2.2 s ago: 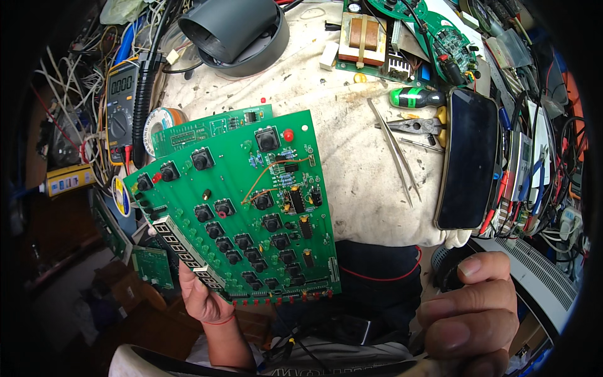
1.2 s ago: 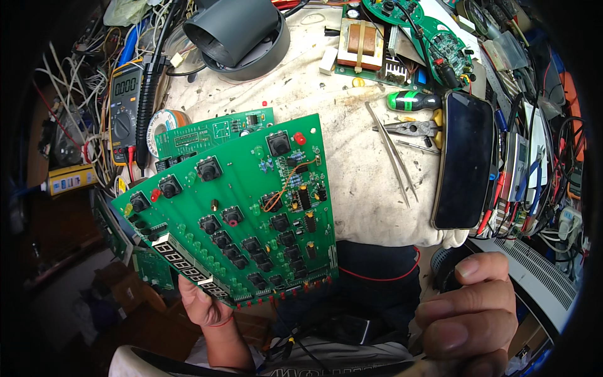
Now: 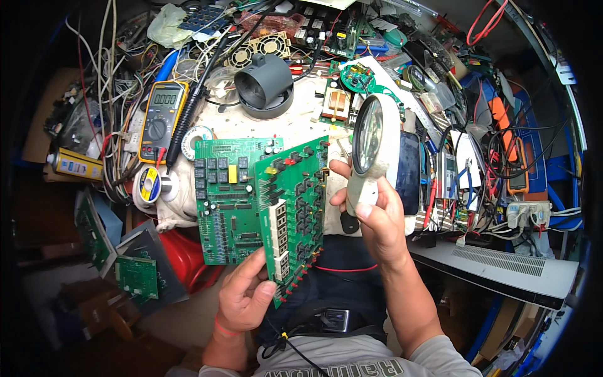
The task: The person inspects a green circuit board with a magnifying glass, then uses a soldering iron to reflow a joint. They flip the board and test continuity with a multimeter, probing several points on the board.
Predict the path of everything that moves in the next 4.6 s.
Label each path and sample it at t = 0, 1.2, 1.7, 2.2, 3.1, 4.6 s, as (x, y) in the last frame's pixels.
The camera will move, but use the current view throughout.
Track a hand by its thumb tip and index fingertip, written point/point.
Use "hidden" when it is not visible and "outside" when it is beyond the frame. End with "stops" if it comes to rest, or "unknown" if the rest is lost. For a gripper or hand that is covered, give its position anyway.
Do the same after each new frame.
green circuit board with buttons and digit display: (295, 215) (372, 185) (377, 184) (379, 183) (385, 181) (380, 182)
white magnifying glass: (371, 146) (381, 120) (377, 119) (375, 120) (405, 114) (441, 131)
left hand: (271, 286)/(262, 246) (402, 254)/(403, 217) (413, 256)/(408, 217) (410, 246)/(409, 211) (414, 249)/(425, 228) (414, 237)/(420, 211)
right hand: (360, 207)/(344, 164) (387, 187)/(366, 167) (391, 191)/(374, 170) (398, 195)/(384, 174) (420, 180)/(406, 166) (436, 178)/(465, 133)

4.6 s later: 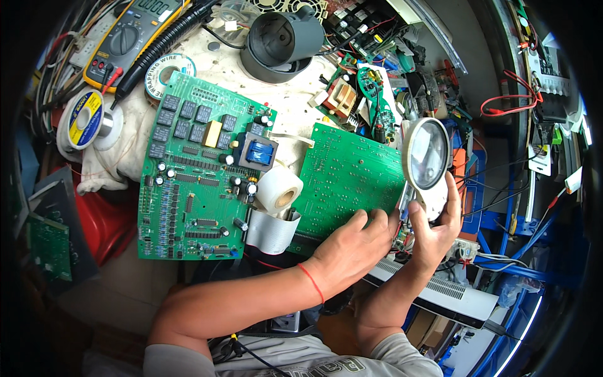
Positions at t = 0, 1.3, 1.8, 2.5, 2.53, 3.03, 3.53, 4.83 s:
green circuit board with buttons and digit display: (349, 188) (247, 195) (201, 197) (191, 204) stops
white magnifying glass: (427, 165) (395, 179) (375, 202) (405, 229) (404, 232) (408, 232) (400, 236) (394, 248)
left hand: (371, 249)/(383, 226) (210, 274)/(188, 239) (164, 267)/(132, 207) (151, 277)/(115, 215) stops
right hand: (410, 203)/(444, 174) (383, 221)/(403, 186) (370, 246)/(403, 199) (386, 259)/(443, 192) (385, 260)/(445, 197) (381, 266)/(456, 212) (379, 263)/(445, 218) (375, 274)/(436, 232)

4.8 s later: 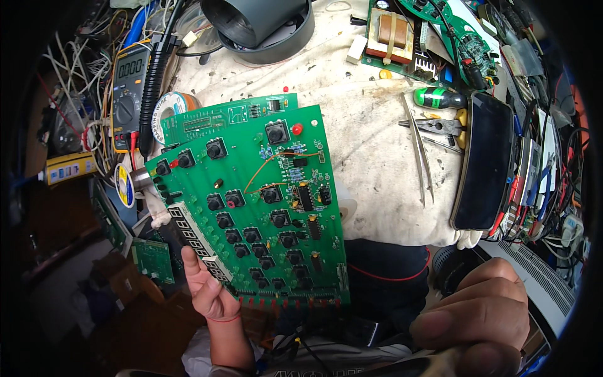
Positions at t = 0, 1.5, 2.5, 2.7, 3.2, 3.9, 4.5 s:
green circuit board with buttons and digit display: (258, 213) (250, 209) (248, 209) (248, 208) (249, 208) (244, 213) (244, 214)
white magnifying glass: (419, 368) (424, 369) (429, 359) (429, 359) (430, 357) (435, 369) (443, 364)
left hand: (219, 288)/(181, 243) (213, 297)/(169, 257) (213, 290)/(170, 252) (212, 289)/(169, 251) (212, 287)/(170, 246) (215, 277)/(175, 235) (215, 273)/(177, 230)
right hand: (390, 376)/outside (402, 376)/outside outside (393, 374)/outside (388, 371)/(470, 373) unknown

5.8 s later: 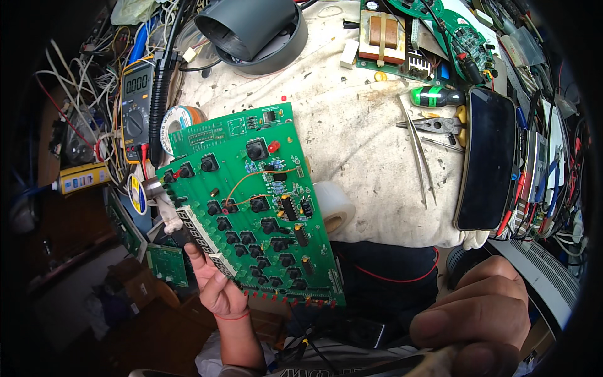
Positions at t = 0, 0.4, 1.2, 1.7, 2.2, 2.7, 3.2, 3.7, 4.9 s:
green circuit board with buttons and digit display: (252, 221) (248, 220) (247, 218) (247, 212) (247, 210) (246, 209) (248, 209) (256, 220) (263, 221)
white magnifying glass: (424, 367) (420, 376) (418, 362) (418, 354) (415, 345) (413, 345) (414, 351) (479, 78) (423, 25)
left hand: (224, 279)/(186, 239) (221, 295)/(175, 257) (222, 299)/(172, 263) (221, 300)/(170, 265) (219, 299)/(171, 260) (219, 298)/(171, 257) (217, 291)/(174, 251) (221, 258)/(201, 219) (239, 247)/(221, 214)

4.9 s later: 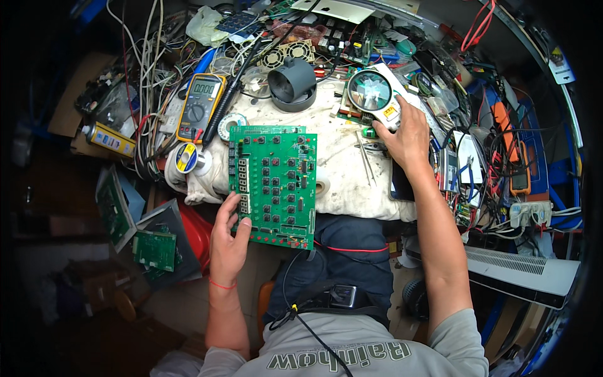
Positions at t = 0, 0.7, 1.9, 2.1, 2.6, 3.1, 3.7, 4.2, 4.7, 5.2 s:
soldering iron: hidden (457, 78) (475, 88) (480, 104) (469, 163) (452, 174) (419, 185) (394, 194) (348, 202) (386, 187)
strand of solder wire: hidden hidden hidden hidden (217, 196) (221, 188) (202, 222) (236, 251) (289, 223) (322, 219)
left hand: (246, 219)/(235, 196) (225, 218)/(215, 195) (223, 238)/(214, 222) (221, 233)/(214, 220) (217, 204)/(217, 199) (225, 189)/(222, 191) (211, 227)/(214, 226) (262, 280)/(271, 278) (247, 222)/(277, 212) (191, 218)/(209, 204)
right hand: (377, 124)/(400, 96) (442, 83)/(436, 82) (499, 101)/(489, 95) (515, 128)/(499, 108) (505, 196)/(489, 171) (491, 206)/(472, 183) (469, 211)/(443, 188) (418, 245)/(416, 217) (326, 250)/(341, 239) (377, 228)/(378, 231)

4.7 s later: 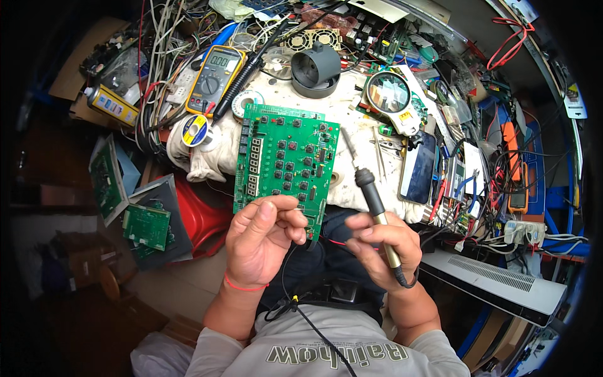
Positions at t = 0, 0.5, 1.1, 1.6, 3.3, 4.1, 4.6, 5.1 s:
soldering iron: (371, 196) (407, 186) (461, 185) (363, 198) (381, 184) stops
strand of solder wire: (306, 211) (340, 210) (326, 216) (335, 213) hidden (327, 152) (326, 151) hidden
left hand: (260, 205)/(294, 198) (195, 196)/(217, 182) (179, 214)/(192, 207) (304, 232)/(302, 216) unknown
right hand: (339, 242)/(359, 233) (392, 225)/(394, 229) (433, 213)/(446, 220) (353, 239)/(363, 240) (393, 198)/(393, 183) (391, 199)/(392, 185) stops

